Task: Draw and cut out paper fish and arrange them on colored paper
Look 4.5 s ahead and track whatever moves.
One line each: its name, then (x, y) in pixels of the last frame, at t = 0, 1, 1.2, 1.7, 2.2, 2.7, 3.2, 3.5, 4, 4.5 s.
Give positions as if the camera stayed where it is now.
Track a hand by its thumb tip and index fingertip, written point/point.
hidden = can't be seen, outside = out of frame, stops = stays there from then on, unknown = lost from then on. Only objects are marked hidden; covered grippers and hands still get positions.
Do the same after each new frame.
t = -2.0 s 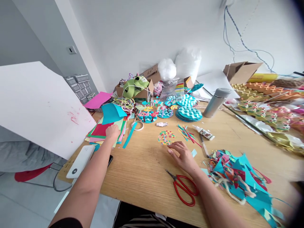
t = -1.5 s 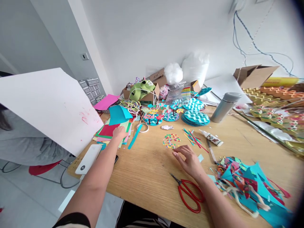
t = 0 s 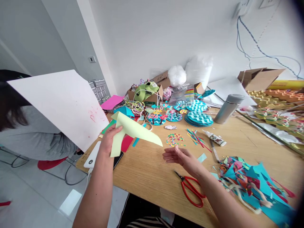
light green paper sheet: (129, 129) (141, 167) (142, 175) (155, 174) (217, 222) (172, 173) (170, 177) (155, 180) (154, 178) (154, 178)
left hand: (123, 127)/(124, 123) (126, 159)/(125, 151) (125, 160)/(125, 152) (137, 157)/(135, 148) (120, 199)/(132, 153) (146, 165)/(139, 148) (140, 161)/(136, 147) (137, 157)/(135, 148) (154, 169)/(154, 157) (152, 173)/(153, 161)
right hand: (175, 146)/(165, 151) (185, 167)/(185, 161) (190, 187)/(188, 187) (198, 196)/(202, 177) (221, 206)/(206, 192) (189, 157)/(190, 158) (193, 156)/(192, 155) (186, 158)/(189, 163) (204, 183)/(201, 185) (194, 178)/(196, 180)

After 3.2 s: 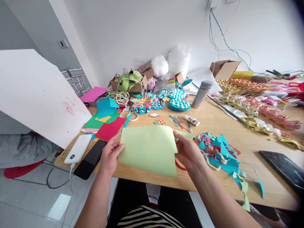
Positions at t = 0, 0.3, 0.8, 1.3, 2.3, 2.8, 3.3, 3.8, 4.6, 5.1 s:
light green paper sheet: (149, 149) (140, 158) stops
red paper with curved cutout: (110, 129) (110, 129) (110, 129) (110, 129) (111, 126) (116, 116) (143, 148) (149, 150) stops
small yellow paper piece: (104, 119) (104, 119) (104, 119) (104, 119) (104, 119) (104, 119) (104, 119) (103, 118) (108, 115) (134, 146)
left hand: (125, 145)/(121, 134) (123, 145)/(121, 137) (140, 152)/(140, 142) (139, 156)/(139, 146) (112, 134)/(111, 130) (107, 127)/(109, 123) (130, 159)/(140, 152) (113, 122)/(111, 120) (106, 115)/(106, 117) (149, 158)/(146, 157)
right hand: (172, 133)/(171, 133) (168, 138)/(170, 142) (182, 156)/(180, 158) (174, 153)/(176, 155) (152, 143)/(154, 147) (154, 143)/(153, 146) (153, 146)/(155, 139) (156, 131)/(159, 125) (162, 131)/(160, 130) (162, 131)/(160, 131)

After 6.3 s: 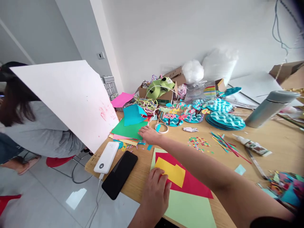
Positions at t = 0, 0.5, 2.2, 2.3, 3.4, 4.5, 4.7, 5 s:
dark green paper sheet: (129, 129) (126, 127) (180, 181) (181, 182) (189, 194) stops
blue paper sheet with round cutout: (134, 114) (134, 114) (134, 114) (134, 114) (134, 114) (148, 94) (169, 91) (223, 120)
left hand: (167, 183)/(170, 179) (168, 184)/(170, 180) (163, 187)/(169, 183) (162, 188)/(169, 183) (183, 177)/(186, 173) (171, 157)/(170, 149) (187, 159)/(186, 147) (195, 156)/(186, 139)
right hand: (144, 138)/(140, 136) (141, 128)/(139, 130) (240, 207)/(221, 201) (245, 204)/(225, 199) (187, 159)/(175, 148) (161, 81)/(158, 78) (187, 68)/(179, 68) outside/(259, 77)

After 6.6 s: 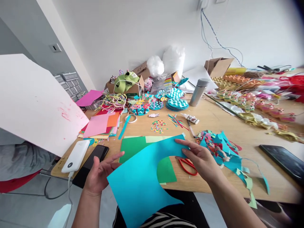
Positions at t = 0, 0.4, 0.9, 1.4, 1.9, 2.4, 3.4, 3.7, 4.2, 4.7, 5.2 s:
blue paper sheet with round cutout: (142, 177) (145, 180) (153, 182) (147, 179) (138, 173) (135, 174) (131, 176) (131, 178) (130, 159) (133, 175) (127, 167)
red-handled scissors: (187, 165) (187, 165) (187, 165) (187, 165) (187, 165) (187, 165) (183, 162) (184, 162) (199, 151) (152, 148) (154, 142)
left hand: (99, 155)/(122, 154) (117, 166)/(132, 157) (135, 185)/(140, 175) (141, 176)/(139, 179) (136, 166)/(133, 169) unknown
right hand: (180, 148)/(174, 140) (178, 150)/(171, 142) (173, 168)/(160, 161) (180, 154)/(171, 144) (234, 153)/(226, 152) (241, 161)/(239, 163) (186, 159)/(187, 162) (190, 159)/(189, 164) (187, 149)/(192, 151) (151, 147)/(150, 147) (153, 142)/(154, 143)

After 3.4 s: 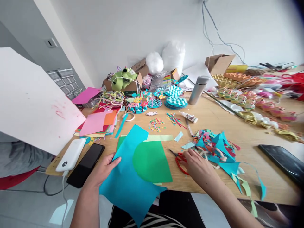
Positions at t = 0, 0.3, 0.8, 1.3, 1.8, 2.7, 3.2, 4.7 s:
blue paper sheet with round cutout: (126, 176) (125, 177) (120, 161) (121, 181) (100, 180) stops
light pink paper sheet: (93, 124) (93, 124) (93, 124) (93, 124) (93, 124) (91, 122) (93, 121) (123, 163)
red-handled scissors: (180, 161) (180, 161) (192, 153) (143, 152) (147, 142) (146, 140) (153, 136) (161, 130)
left hand: (123, 157)/(126, 157) (121, 156)/(124, 158) (118, 151)/(118, 157) (129, 156)/(128, 163) (106, 138)/(107, 134) (100, 129)/(100, 127) (97, 130)/(97, 129) (124, 145)/(124, 140)
right hand: (183, 158)/(184, 161) (187, 159)/(186, 163) (183, 149)/(188, 150) (145, 147)/(145, 147) (149, 141)/(151, 142) (149, 138)/(151, 139) (153, 138)/(156, 136) (158, 129)/(163, 130)

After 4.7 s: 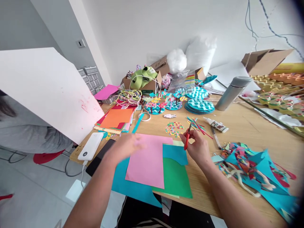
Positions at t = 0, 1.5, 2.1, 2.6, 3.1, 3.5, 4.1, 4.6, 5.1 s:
orange paper sheet: (116, 118) (150, 130) (135, 132) (135, 131) (153, 160) (158, 153) (157, 152) (143, 180) (155, 162)
red-handled scissors: (187, 137) (194, 135) (192, 136) (199, 135) (191, 138) (194, 134) (198, 134) (182, 144) (178, 145)
left hand: (141, 145)/(140, 141) (130, 127)/(130, 124) (118, 127)/(116, 123) (116, 131)/(118, 125) (139, 146)/(139, 141) (137, 135)/(142, 131) (135, 145)/(138, 137) (130, 155)/(135, 147) (141, 142)/(143, 135)
right hand: (180, 134)/(185, 136) (184, 132)/(187, 134) (191, 131)/(185, 136) (202, 127)/(190, 133) (190, 136)/(182, 136) (183, 136)/(187, 133) (188, 131)/(190, 133) (177, 146)/(177, 144) (170, 151)/(175, 145)

